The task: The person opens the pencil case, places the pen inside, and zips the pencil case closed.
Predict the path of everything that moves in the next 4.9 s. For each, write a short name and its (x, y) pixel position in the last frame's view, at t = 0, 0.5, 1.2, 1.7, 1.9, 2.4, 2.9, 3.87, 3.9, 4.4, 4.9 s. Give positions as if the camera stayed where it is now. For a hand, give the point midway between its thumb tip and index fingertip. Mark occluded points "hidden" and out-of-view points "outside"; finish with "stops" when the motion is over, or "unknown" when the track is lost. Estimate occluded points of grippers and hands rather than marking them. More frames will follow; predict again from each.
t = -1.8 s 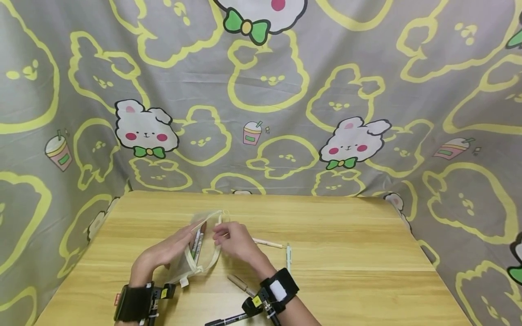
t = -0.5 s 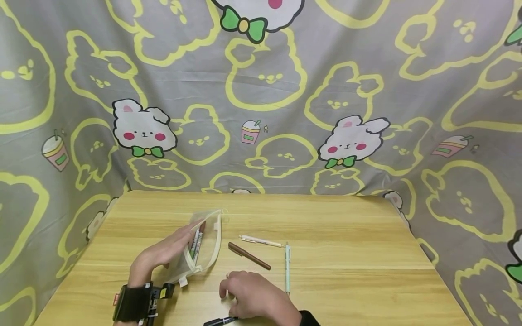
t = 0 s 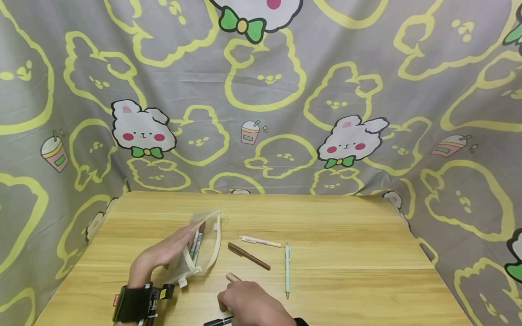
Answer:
black marker pen: (230, 320) (230, 321) (228, 292) (231, 275) (231, 264) (222, 249) (208, 243) hidden hidden hidden hidden
right hand: (235, 321) outside (231, 296) (235, 277) (235, 265) (226, 245) (213, 238) (220, 238) (222, 238) (251, 231) (261, 238)

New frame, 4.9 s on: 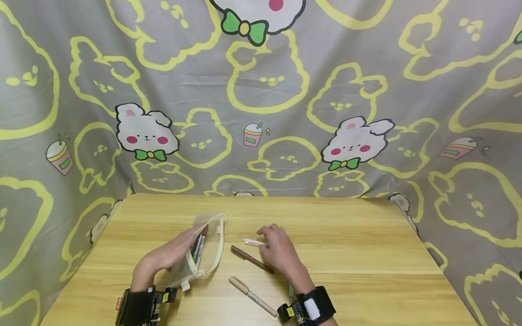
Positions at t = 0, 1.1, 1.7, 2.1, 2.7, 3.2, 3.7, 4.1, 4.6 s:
white pen: (260, 244) (262, 239) (259, 242) (247, 247) (222, 245) (211, 245) (203, 245) stops
right hand: (264, 241) (265, 241) (262, 241) (251, 243) (227, 238) (218, 237) (227, 236) (251, 231) (283, 234)

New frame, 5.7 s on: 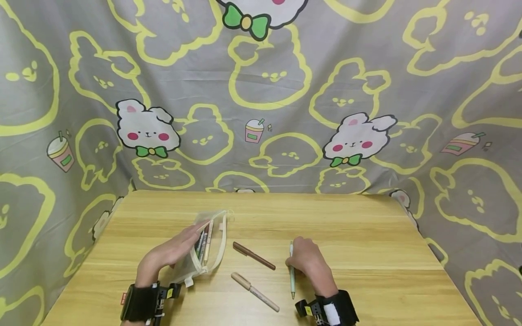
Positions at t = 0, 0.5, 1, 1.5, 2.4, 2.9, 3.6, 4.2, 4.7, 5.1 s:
mint green pen: (292, 269) (298, 270) (290, 258) (272, 252) (236, 246) (217, 241) hidden hidden hidden hidden
beige pen: (255, 292) (255, 292) (255, 292) (255, 292) (255, 292) (255, 292) (255, 292) (255, 292) (255, 292) (246, 287)
right hand: (297, 261) (301, 259) (289, 244) (276, 244) (241, 241) (222, 230) (226, 232) (244, 253) (251, 284) (258, 290)

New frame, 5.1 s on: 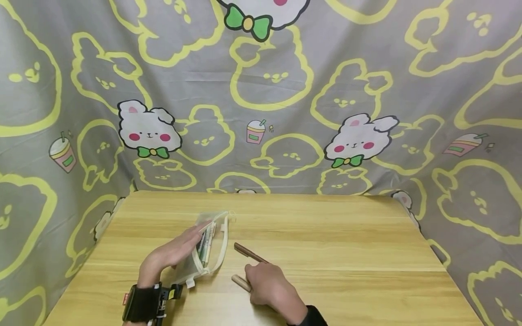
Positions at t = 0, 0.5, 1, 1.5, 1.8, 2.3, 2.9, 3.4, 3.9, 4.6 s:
beige pen: (249, 289) (246, 289) (242, 275) (237, 259) (232, 252) (220, 246) (208, 241) (204, 244) hidden hidden
brown pen: (254, 255) (254, 255) (254, 255) (254, 255) (254, 255) (254, 255) (254, 255) (249, 252) (245, 249) (249, 256)
right hand: (260, 292) (259, 293) (252, 276) (243, 259) (239, 252) (226, 240) (211, 237) (228, 233) (255, 252) (260, 258)

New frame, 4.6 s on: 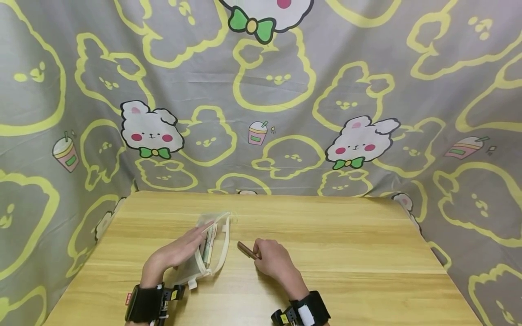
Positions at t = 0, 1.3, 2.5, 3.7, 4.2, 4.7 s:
brown pen: (254, 256) (241, 251) (215, 244) hidden hidden hidden
left hand: (212, 228) (214, 227) (215, 227) (223, 233) (221, 224) (229, 215)
right hand: (261, 259) (244, 252) (229, 235) (242, 216) stops

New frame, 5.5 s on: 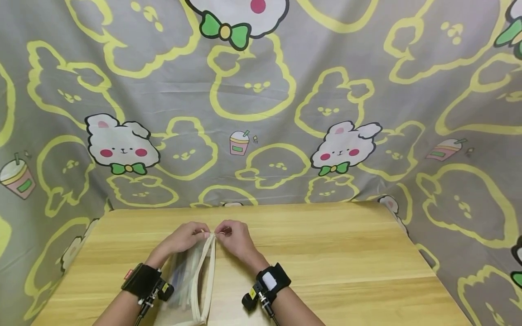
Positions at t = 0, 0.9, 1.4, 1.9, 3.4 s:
right hand: (221, 235) (223, 241) (223, 242) (218, 255) unknown

